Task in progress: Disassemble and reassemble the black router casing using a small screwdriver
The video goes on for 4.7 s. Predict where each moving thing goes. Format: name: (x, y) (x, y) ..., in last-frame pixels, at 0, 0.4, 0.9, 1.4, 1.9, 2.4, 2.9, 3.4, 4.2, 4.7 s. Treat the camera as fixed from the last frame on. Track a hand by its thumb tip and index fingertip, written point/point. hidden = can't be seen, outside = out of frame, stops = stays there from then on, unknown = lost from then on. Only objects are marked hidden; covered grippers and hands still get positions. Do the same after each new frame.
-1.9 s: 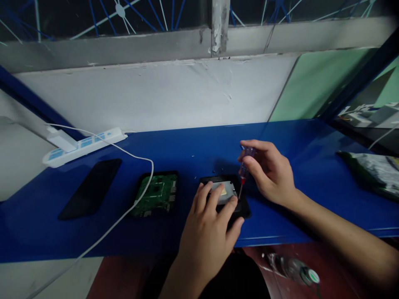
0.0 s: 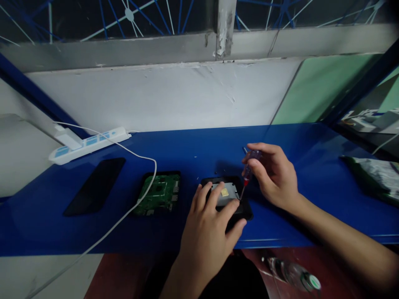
left hand: (240, 218)/(239, 204) (240, 218)/(238, 204) (230, 216)/(218, 182) (232, 219)/(218, 182) (234, 220)/(217, 184) (232, 219)/(218, 185) (234, 220)/(218, 185) (235, 219)/(219, 186) (235, 220)/(220, 190) (235, 219)/(221, 189)
right hand: (249, 163)/(249, 146) (250, 164)/(249, 147) (251, 172)/(249, 150) (247, 174)/(248, 150) (243, 178)/(247, 151) (257, 172)/(247, 146) (254, 172)/(243, 152) (257, 171)/(244, 151) (256, 169)/(248, 147) (265, 168)/(247, 149)

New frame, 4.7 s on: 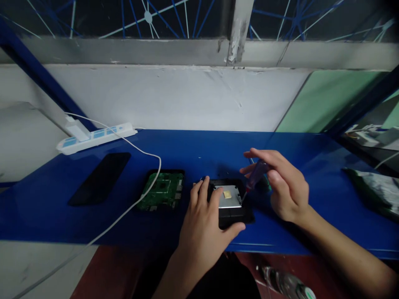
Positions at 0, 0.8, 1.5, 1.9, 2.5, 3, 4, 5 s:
small screwdriver with clear purple and red handle: (252, 181) (250, 179) (252, 181) (251, 182) (255, 187) (248, 159) (242, 165) (238, 173)
left hand: (236, 222)/(224, 191) (237, 224)/(223, 193) (237, 223)/(223, 193) (237, 222)/(223, 191) (238, 223)/(223, 192) (238, 224)/(222, 191) (227, 222)/(215, 201) (227, 222)/(217, 200)
right hand: (271, 172)/(255, 152) (257, 175)/(254, 152) (263, 175)/(258, 150) (257, 175)/(253, 158) (258, 176)/(255, 161) (255, 159)/(262, 146) (256, 159)/(259, 149) (246, 164)/(248, 153)

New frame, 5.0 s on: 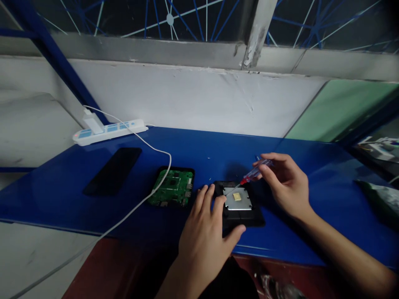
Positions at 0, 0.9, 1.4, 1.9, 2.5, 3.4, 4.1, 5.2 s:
small screwdriver with clear purple and red handle: (249, 176) (251, 177) (250, 176) (251, 175) (250, 175) (250, 176) (250, 177) (233, 175)
right hand: (259, 167)/(262, 157) (260, 168)/(261, 157) (261, 168)/(261, 157) (260, 168)/(261, 157) (260, 169)/(260, 158) (260, 169)/(260, 157) (260, 174)/(262, 159) (240, 177)/(234, 152)

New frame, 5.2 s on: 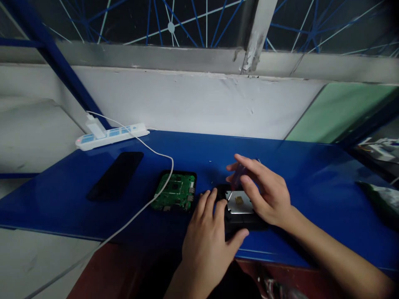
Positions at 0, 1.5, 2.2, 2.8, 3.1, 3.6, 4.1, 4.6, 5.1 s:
small screwdriver with clear purple and red handle: (236, 179) (243, 182) (240, 183) stops
right hand: (243, 181)/(237, 157) (237, 186)/(241, 163) (251, 183)/(242, 161) (246, 183)/(241, 161) (236, 187)/(238, 167) (242, 181)/(248, 151) (243, 180)/(250, 150) (249, 184)/(243, 156) (237, 187)/(236, 165)

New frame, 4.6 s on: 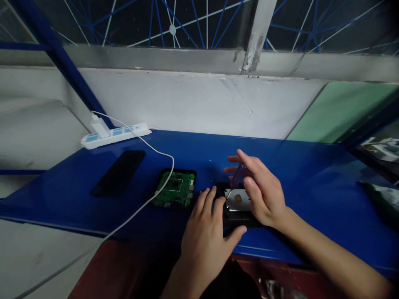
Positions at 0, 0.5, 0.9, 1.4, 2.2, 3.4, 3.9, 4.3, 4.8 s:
small screwdriver with clear purple and red handle: (236, 179) (237, 179) (233, 179) (243, 180) (250, 162) (260, 166) stops
black router cover with metal plate: (240, 205) (239, 205) (240, 206) (239, 206) (239, 205) (280, 212) (290, 216) stops
green circuit board: (175, 189) (175, 189) (175, 189) (175, 189) (175, 189) (175, 189) (175, 189) (176, 187) (203, 213)
black router casing tray: (175, 190) (175, 190) (175, 190) (175, 190) (175, 190) (175, 190) (175, 190) (176, 189) (203, 216)
left hand: (237, 225)/(226, 201) (237, 225)/(226, 199) (238, 226)/(226, 201) (235, 225)/(227, 201) (236, 226)/(224, 203) (277, 233)/(259, 208) (258, 225)/(249, 203) (185, 218)/(182, 204) (206, 247)/(213, 235)
right hand: (246, 181)/(239, 153) (234, 185)/(233, 162) (235, 180)/(233, 157) (232, 183)/(229, 161) (245, 157)/(244, 154) (281, 153)/(278, 153) stops

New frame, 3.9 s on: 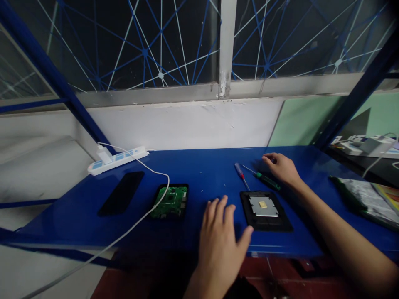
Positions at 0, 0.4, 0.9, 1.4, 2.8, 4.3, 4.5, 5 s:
green circuit board: (170, 202) (171, 201) (195, 221) (219, 201) (219, 197) (218, 191) (217, 188) (216, 183)
black router casing tray: (170, 203) (171, 202) (195, 222) (219, 203) (220, 201) (219, 210) stops
left hand: (243, 226)/(233, 208) (180, 227)/(177, 215) (198, 251)/(204, 239) (226, 224)/(232, 214) (213, 222)/(212, 176) (213, 213)/(212, 171) (210, 209)/(209, 169) (211, 202)/(205, 167)
right hand: (264, 158)/(263, 159) (263, 159)/(262, 159) (262, 160)/(261, 159) (262, 159)/(261, 159) (236, 222)/(233, 195) (235, 196)/(231, 170) (233, 196)/(230, 168) (228, 203)/(228, 162)

